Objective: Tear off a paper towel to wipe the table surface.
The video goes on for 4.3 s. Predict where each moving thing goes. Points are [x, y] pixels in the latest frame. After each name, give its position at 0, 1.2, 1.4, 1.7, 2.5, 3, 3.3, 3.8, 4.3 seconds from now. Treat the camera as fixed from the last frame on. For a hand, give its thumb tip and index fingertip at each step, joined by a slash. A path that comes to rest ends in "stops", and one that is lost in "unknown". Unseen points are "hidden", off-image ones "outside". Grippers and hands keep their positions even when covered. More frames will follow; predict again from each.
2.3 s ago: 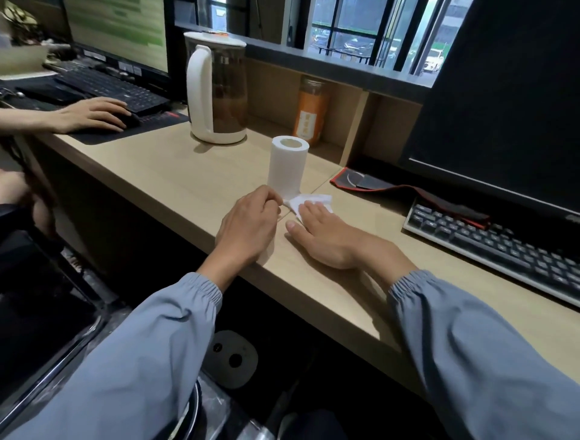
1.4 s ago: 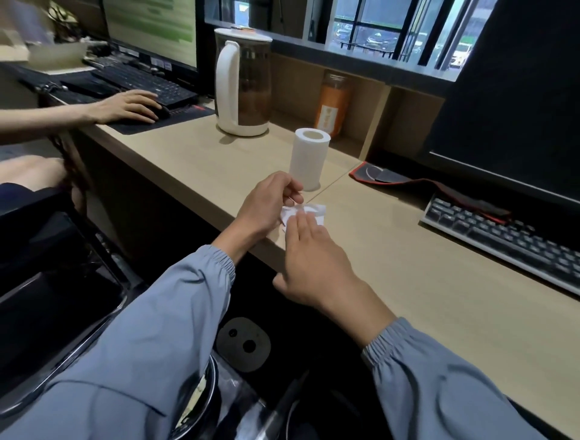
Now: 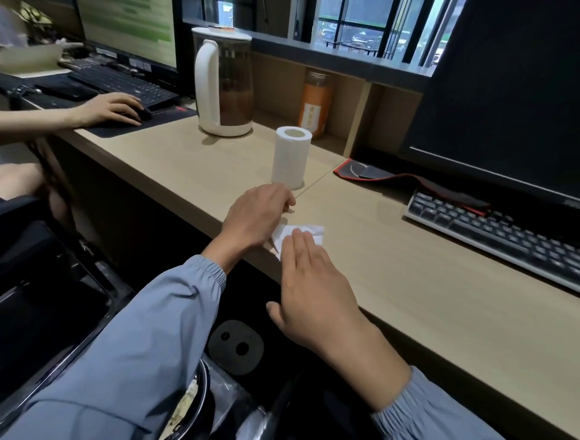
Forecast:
white folded paper towel: [298, 234] [324, 204] [326, 196] [331, 177] [349, 186] [360, 188] [357, 190] [362, 195] [335, 214]
left hand: [280, 196]/[292, 209] [291, 207]/[295, 201] [291, 207]/[295, 202] [292, 207]/[295, 203] [295, 209]/[295, 205] stops
right hand: [271, 295]/[293, 231] [306, 229]/[318, 205] [309, 214]/[325, 194] [314, 189]/[330, 174] [321, 200]/[347, 188] [334, 202]/[357, 188] [332, 196]/[362, 189] [334, 211]/[355, 200] [315, 237]/[332, 210]

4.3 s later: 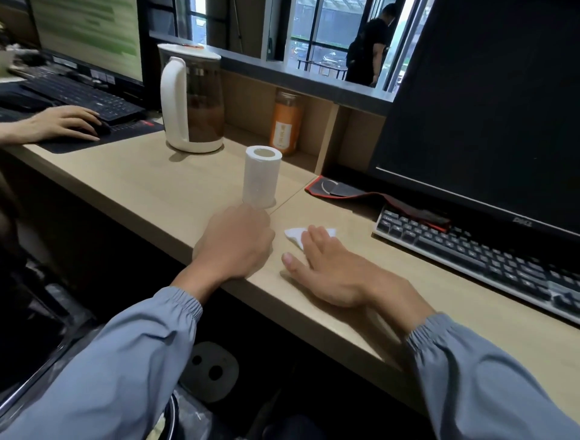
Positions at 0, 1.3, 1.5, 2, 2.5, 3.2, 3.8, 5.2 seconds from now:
white folded paper towel: [305, 235] [288, 283] [302, 280] [311, 265] [307, 265] [345, 213] hidden [349, 241]
left hand: [267, 228]/[266, 226] [264, 231]/[264, 226] [271, 232]/[266, 225] [295, 225]/[302, 227] [295, 228]/[302, 233] [303, 237]/[300, 237] stops
right hand: [286, 260]/[303, 230] [264, 347]/[290, 273] [266, 332]/[304, 266] [288, 299]/[305, 259] [316, 283]/[323, 288] [356, 222]/[352, 220] [351, 205]/[350, 208] [363, 255]/[364, 262]

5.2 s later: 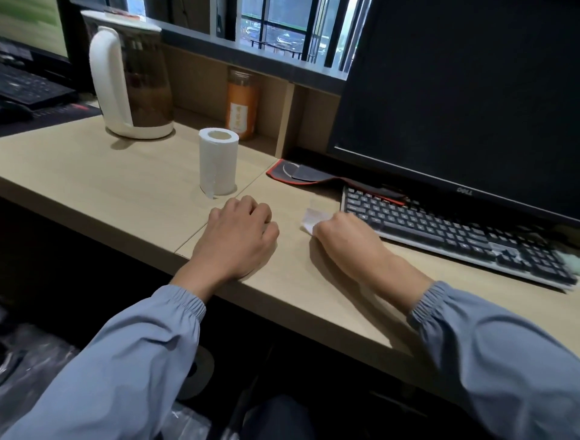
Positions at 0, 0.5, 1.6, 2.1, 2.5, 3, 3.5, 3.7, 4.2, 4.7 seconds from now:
white folded paper towel: [314, 220] [318, 201] [311, 291] [327, 301] [353, 258] [338, 213] [362, 230] [368, 230] [362, 228] [348, 237]
left hand: [269, 222]/[264, 220] [270, 219]/[266, 218] [268, 223]/[263, 221] [270, 221]/[268, 219] [310, 233]/[313, 231] [308, 236]/[312, 234] [311, 240]/[311, 238] stops
right hand: [329, 233]/[330, 239] [332, 209]/[332, 215] [319, 312]/[294, 294] [335, 328]/[301, 306] [343, 283]/[341, 273] [351, 218]/[334, 212] [368, 226]/[384, 240] [387, 234]/[383, 244] [374, 231]/[362, 240] [362, 237]/[345, 231]

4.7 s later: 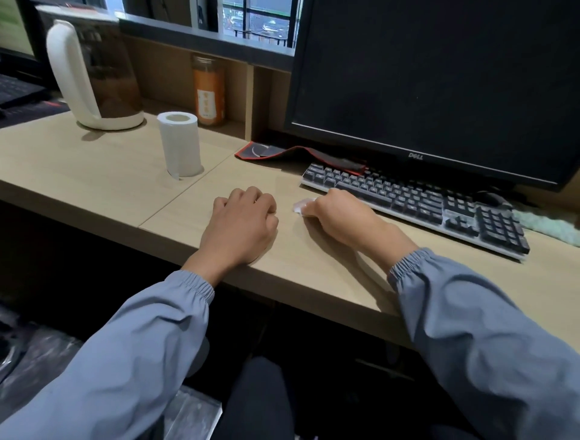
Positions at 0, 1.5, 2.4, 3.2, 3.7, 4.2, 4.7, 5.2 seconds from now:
white folded paper towel: [303, 206] [321, 239] [340, 205] [343, 249] [351, 279] [376, 293] [381, 263] [361, 228]
left hand: [268, 211]/[270, 208] [273, 216]/[270, 213] [271, 214]/[270, 210] [272, 214]/[269, 210] [274, 213]/[271, 210] [337, 227]/[330, 223] [336, 230]/[329, 226] [339, 231]/[330, 225]
right hand: [314, 204]/[301, 201] [323, 250]/[305, 242] [357, 206]/[360, 215] [351, 262]/[335, 261] [359, 302]/[337, 289] [386, 318]/[352, 292] [382, 282]/[365, 270] [378, 234]/[380, 242]

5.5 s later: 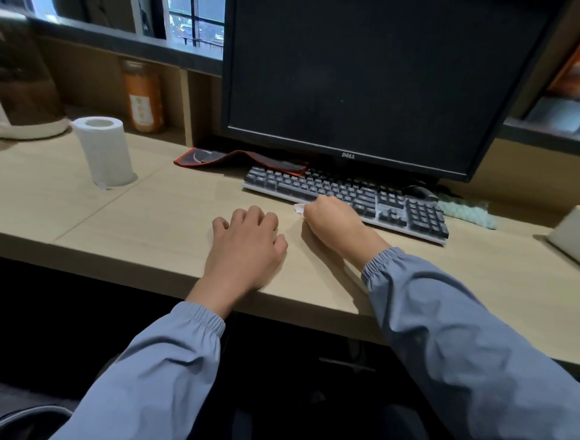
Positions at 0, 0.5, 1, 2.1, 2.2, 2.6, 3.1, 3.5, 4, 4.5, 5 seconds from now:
white folded paper towel: [300, 209] [325, 215] [314, 242] [367, 299] [362, 280] [348, 250] [344, 223] [351, 220] [373, 255] [391, 284] [396, 296]
left hand: [278, 231]/[270, 228] [277, 233]/[270, 227] [278, 233]/[270, 227] [328, 236]/[324, 231] [327, 236]/[323, 235] [325, 238]/[321, 236] [326, 239]/[321, 236] stops
right hand: [317, 214]/[320, 222] [341, 215]/[342, 222] [329, 243]/[332, 250] [378, 319]/[347, 298] [366, 292]/[350, 280] [364, 256]/[363, 263] [359, 227]/[362, 236] [360, 221]/[370, 233] [388, 261]/[376, 261] [404, 315]/[385, 302] [408, 311]/[380, 290]

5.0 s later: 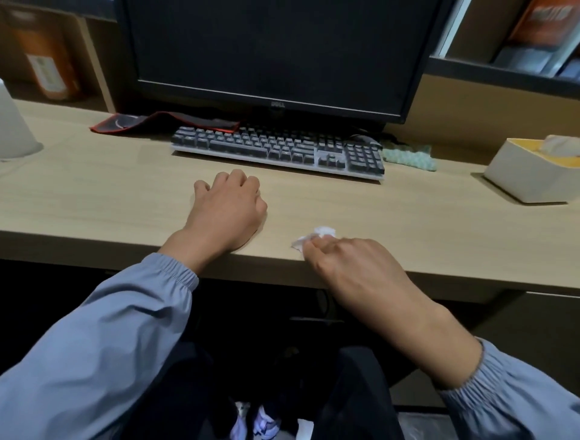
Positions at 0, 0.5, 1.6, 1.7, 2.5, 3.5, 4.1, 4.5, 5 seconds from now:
white folded paper towel: [314, 237] [331, 241] [335, 182] [336, 193] [381, 252] [369, 181] [406, 257] [425, 260] [394, 199]
left hand: [256, 193]/[252, 191] [305, 201]/[305, 199] [303, 201]/[301, 200] [304, 201]/[301, 200] [303, 201]/[301, 206] [305, 203]/[301, 205] [305, 204]/[300, 204] [355, 202]/[353, 197] [363, 190]/[359, 200]
right hand: [323, 248]/[301, 233] [343, 262]/[316, 247] [348, 179]/[351, 188] [344, 193]/[348, 200] [411, 270]/[370, 248] [382, 182]/[386, 191] [419, 278]/[392, 267] [447, 277]/[406, 256] [410, 201]/[408, 208]

